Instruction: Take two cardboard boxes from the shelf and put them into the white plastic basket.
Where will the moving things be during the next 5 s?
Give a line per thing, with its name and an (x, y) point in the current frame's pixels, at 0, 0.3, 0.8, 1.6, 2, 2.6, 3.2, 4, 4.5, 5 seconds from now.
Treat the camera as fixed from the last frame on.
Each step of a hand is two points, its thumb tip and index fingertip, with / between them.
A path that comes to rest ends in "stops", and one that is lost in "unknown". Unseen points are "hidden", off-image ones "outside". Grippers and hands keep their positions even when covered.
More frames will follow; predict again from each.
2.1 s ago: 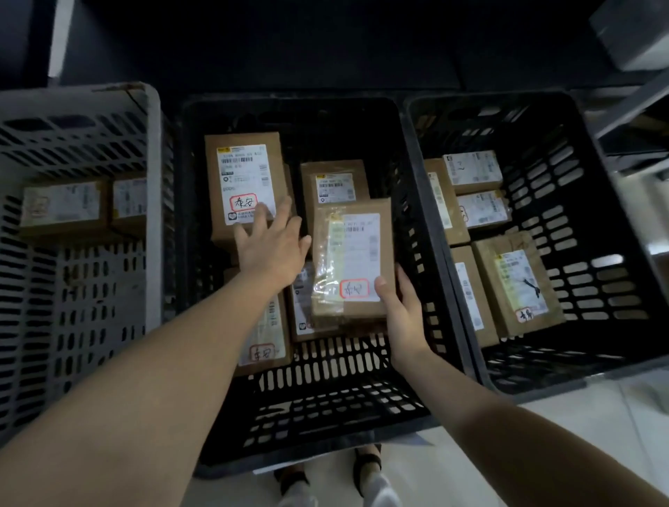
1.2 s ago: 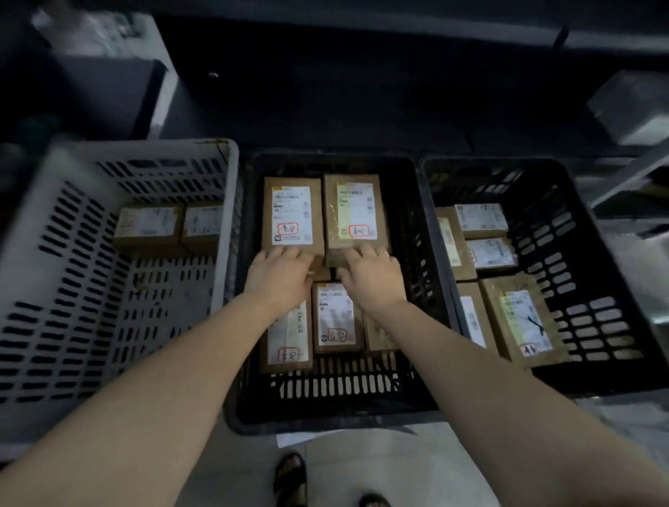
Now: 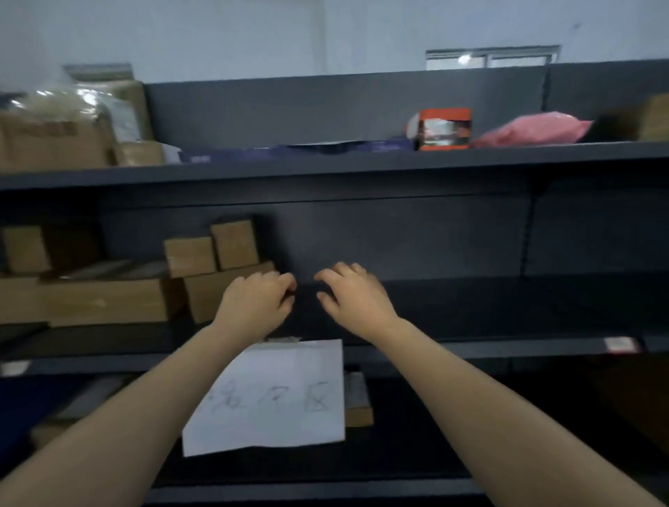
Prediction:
small cardboard box with large label: (190, 256) (190, 256) (190, 256) (259, 240) (338, 276) (594, 344) outside outside outside outside
small cardboard box with square label: (235, 244) (235, 244) (235, 244) (304, 237) (391, 269) outside hidden hidden outside outside
left hand: (293, 290)/(292, 284) (225, 278)/(231, 254) (215, 247)/(191, 216) (278, 265)/(262, 233) (352, 313)/(341, 276) (612, 404)/(568, 324) outside outside outside outside
right hand: (319, 287)/(316, 269) (253, 263)/(255, 245) (207, 222)/(228, 204) (300, 264)/(327, 234) (385, 311)/(413, 273) outside unknown

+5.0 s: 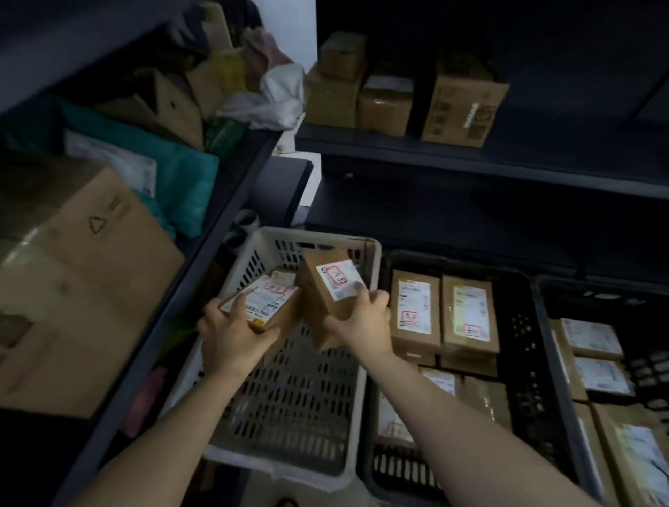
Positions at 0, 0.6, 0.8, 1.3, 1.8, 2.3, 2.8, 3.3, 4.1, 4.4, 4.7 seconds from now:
small cardboard box with large label: (264, 304) (277, 351) (280, 358) (277, 354) (283, 345) (288, 316) (282, 319) (264, 333) hidden hidden hidden
small cardboard box with square label: (330, 290) (322, 336) (313, 328) (322, 330) (336, 325) (336, 324) (335, 324) (306, 343) hidden hidden hidden
left hand: (275, 327)/(240, 293) (281, 370)/(263, 341) (277, 374)/(265, 342) (283, 369)/(268, 330) (285, 366)/(273, 320) (278, 328)/(297, 293) (288, 325)/(301, 302) (236, 303)/(239, 291) unknown
right hand: (324, 316)/(356, 284) (308, 360)/(336, 330) (310, 353)/(326, 314) (313, 343)/(308, 304) (326, 333)/(322, 299) (328, 331)/(323, 299) (318, 331)/(320, 300) (282, 304)/(278, 286) unknown

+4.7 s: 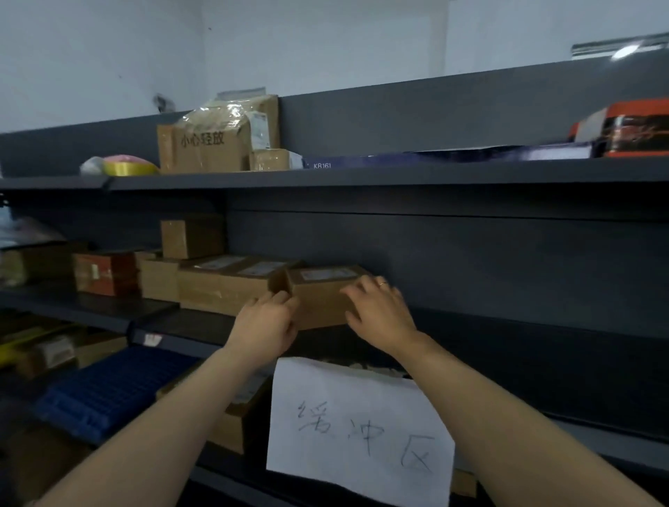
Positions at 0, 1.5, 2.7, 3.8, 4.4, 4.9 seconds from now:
long cardboard box with white label: (256, 284) (261, 300) (558, 375) outside outside outside
cardboard box with label marked 1-6: (326, 294) (343, 309) outside hidden hidden hidden
left hand: (299, 318)/(303, 301) (287, 279)/(294, 282) (526, 343)/(523, 326) outside outside outside
right hand: (346, 307)/(344, 287) (370, 290)/(363, 280) outside unknown

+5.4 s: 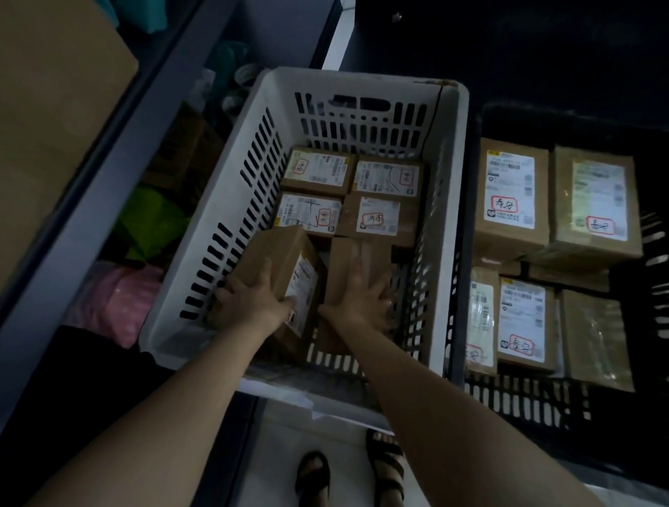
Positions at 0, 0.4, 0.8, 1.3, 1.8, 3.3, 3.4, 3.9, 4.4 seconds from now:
long cardboard box with white label: (274, 284) (274, 268) (265, 238) (295, 283) (284, 282) hidden hidden hidden hidden
cardboard box with label marked 1-6: (355, 290) (351, 281) (350, 301) (372, 294) (370, 294) hidden hidden hidden hidden
left hand: (296, 294)/(264, 253) (293, 295)/(251, 246) (287, 279)/(244, 220) (280, 289)/(268, 269) (253, 288)/(258, 272) unknown
right hand: (316, 306)/(360, 254) (325, 285)/(382, 243) (355, 296)/(379, 252) (354, 317)/(340, 275) (350, 323)/(351, 279) unknown

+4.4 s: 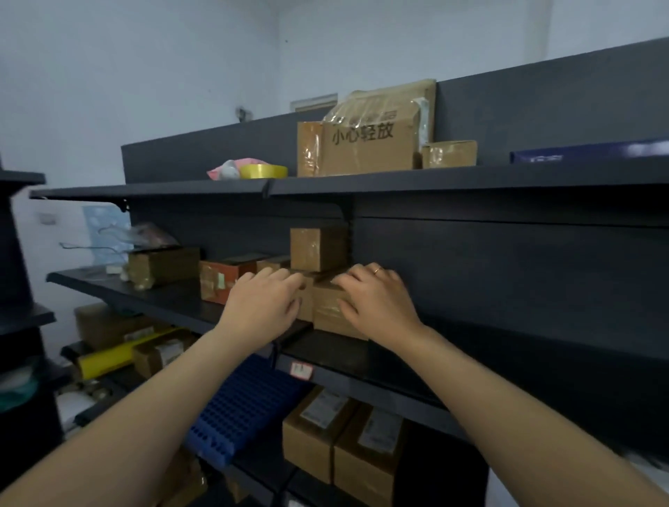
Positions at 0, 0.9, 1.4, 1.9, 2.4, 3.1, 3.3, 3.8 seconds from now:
narrow taped cardboard box: (319, 249) (319, 249) (307, 230) (370, 250) (410, 305) (409, 316) (408, 316) (565, 358)
wide cardboard box with white label: (334, 308) (334, 308) (334, 308) (334, 308) (334, 308) (350, 288) (348, 286) (438, 297)
left hand: (303, 293)/(305, 282) (278, 251)/(286, 235) (293, 245)/(289, 222) (309, 281)/(312, 250) (337, 307)/(346, 277) (335, 297)/(328, 275) (332, 297)/(327, 283) (411, 288)/(413, 274)
right hand: (339, 297)/(333, 279) (291, 244)/(312, 226) (293, 260)/(300, 228) (338, 274)/(369, 245) (377, 313)/(413, 291) (402, 304)/(425, 306) (398, 309)/(416, 313) (570, 344)/(584, 354)

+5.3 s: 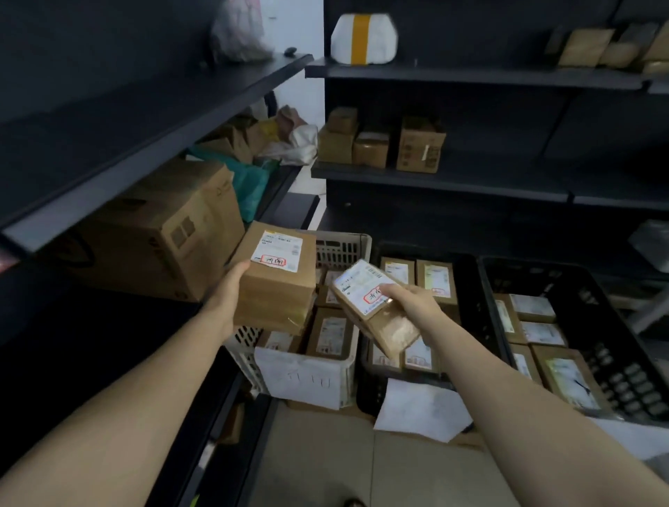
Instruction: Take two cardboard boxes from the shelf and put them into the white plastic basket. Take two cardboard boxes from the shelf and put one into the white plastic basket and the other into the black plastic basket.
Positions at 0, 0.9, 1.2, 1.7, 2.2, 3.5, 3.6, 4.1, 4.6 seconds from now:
narrow taped cardboard box: (374, 305) (323, 296) (334, 270) (334, 256) (333, 258) (333, 246) (333, 246) hidden hidden
wide cardboard box with white label: (275, 275) (285, 279) (291, 263) (301, 275) (298, 277) (296, 281) (296, 281) (296, 281) hidden
left hand: (251, 258)/(251, 272) (271, 270)/(263, 266) (279, 254)/(270, 252) (283, 262)/(282, 257) (318, 289)/(309, 266) (300, 261)/(302, 256) (291, 251)/(293, 245) (169, 238)/(168, 225) unknown
right hand: (373, 287)/(383, 296) (325, 283)/(339, 294) (339, 265)/(349, 278) (339, 248)/(344, 258) (312, 265)/(333, 250) (322, 255)/(319, 245) (316, 249)/(311, 240) (218, 224)/(206, 206) unknown

